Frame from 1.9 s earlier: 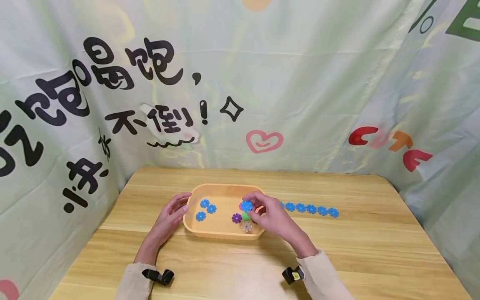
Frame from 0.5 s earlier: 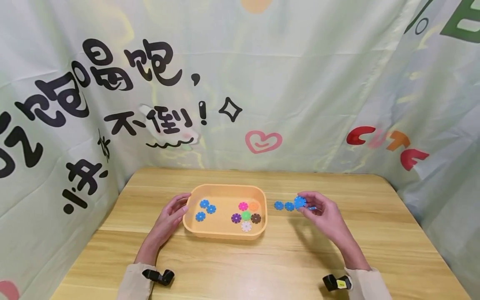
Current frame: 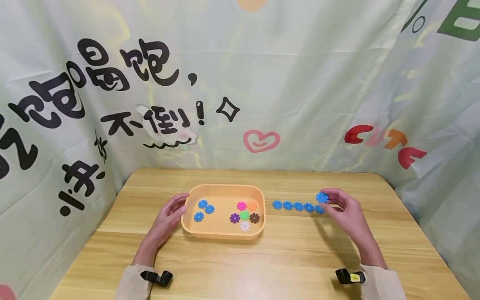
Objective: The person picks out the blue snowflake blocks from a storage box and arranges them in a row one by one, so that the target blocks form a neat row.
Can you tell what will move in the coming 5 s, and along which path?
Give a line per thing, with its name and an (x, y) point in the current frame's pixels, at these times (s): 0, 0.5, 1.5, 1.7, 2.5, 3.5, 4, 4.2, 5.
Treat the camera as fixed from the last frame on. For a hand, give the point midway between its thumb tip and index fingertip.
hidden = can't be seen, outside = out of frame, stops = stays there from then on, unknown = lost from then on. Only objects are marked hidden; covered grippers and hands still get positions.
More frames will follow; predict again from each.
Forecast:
blue snowflake block: (322, 197) (337, 201) (342, 211) stops
right hand: (326, 198) (341, 201) (348, 213) (348, 213) (348, 212) (314, 201) (287, 209) (278, 211) (239, 206)

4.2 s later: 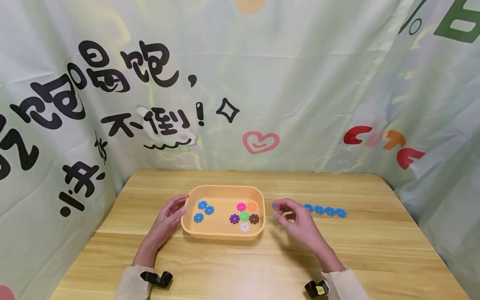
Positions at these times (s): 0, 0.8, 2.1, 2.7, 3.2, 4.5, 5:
blue snowflake block: (209, 210) (209, 210) (209, 210) (209, 212) (211, 210) (221, 203) (232, 205)
right hand: (277, 212) (239, 207) (211, 211) (212, 214) (214, 209) (223, 205) (234, 208)

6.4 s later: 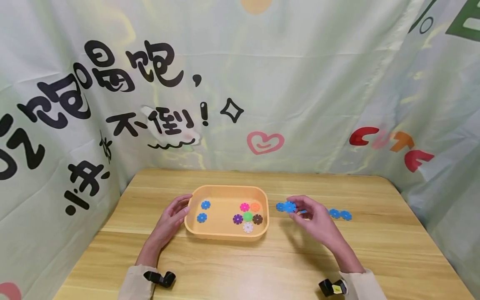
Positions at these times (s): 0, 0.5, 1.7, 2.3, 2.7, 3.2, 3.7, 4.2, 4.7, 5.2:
blue snowflake block: (289, 207) (316, 198) (361, 212) (358, 216) stops
right hand: (292, 208) (319, 200) (366, 213) (364, 217) (364, 217) (358, 203) (327, 197) (293, 201) (260, 204) (234, 203)

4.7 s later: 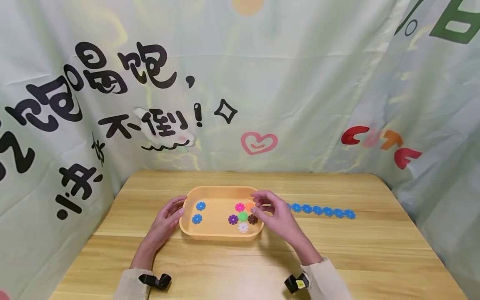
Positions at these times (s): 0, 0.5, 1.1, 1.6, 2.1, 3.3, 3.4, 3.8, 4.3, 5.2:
blue snowflake block: (197, 219) (197, 219) (197, 219) (197, 219) (198, 220) (201, 207) (202, 206) (215, 204) (230, 204) (266, 201)
right hand: (255, 204) (229, 203) (207, 205) (201, 217) (200, 222) (204, 208) (205, 207) (215, 206) (232, 207) (269, 202)

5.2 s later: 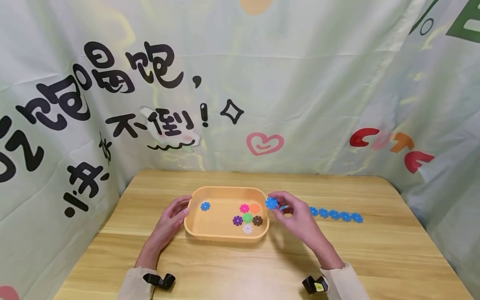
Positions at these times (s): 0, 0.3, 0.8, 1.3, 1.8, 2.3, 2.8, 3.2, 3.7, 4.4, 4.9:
blue snowflake block: (271, 203) (286, 201) (312, 196) (339, 194) (360, 198) (370, 208) (371, 216) (370, 218) (369, 219) hidden hidden
right hand: (275, 204) (289, 203) (315, 197) (343, 195) (365, 198) (375, 209) (377, 216) (378, 219) (377, 219) (365, 208) (343, 200)

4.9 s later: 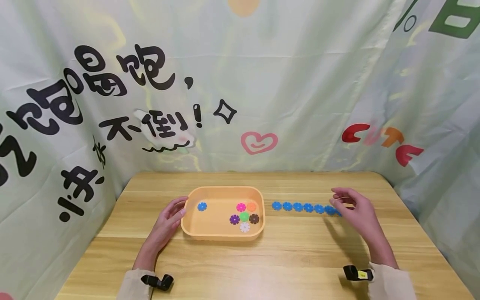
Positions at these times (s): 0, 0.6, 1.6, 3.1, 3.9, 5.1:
right hand: (337, 195) (305, 199) (266, 213) (211, 202) (204, 211) (205, 217)

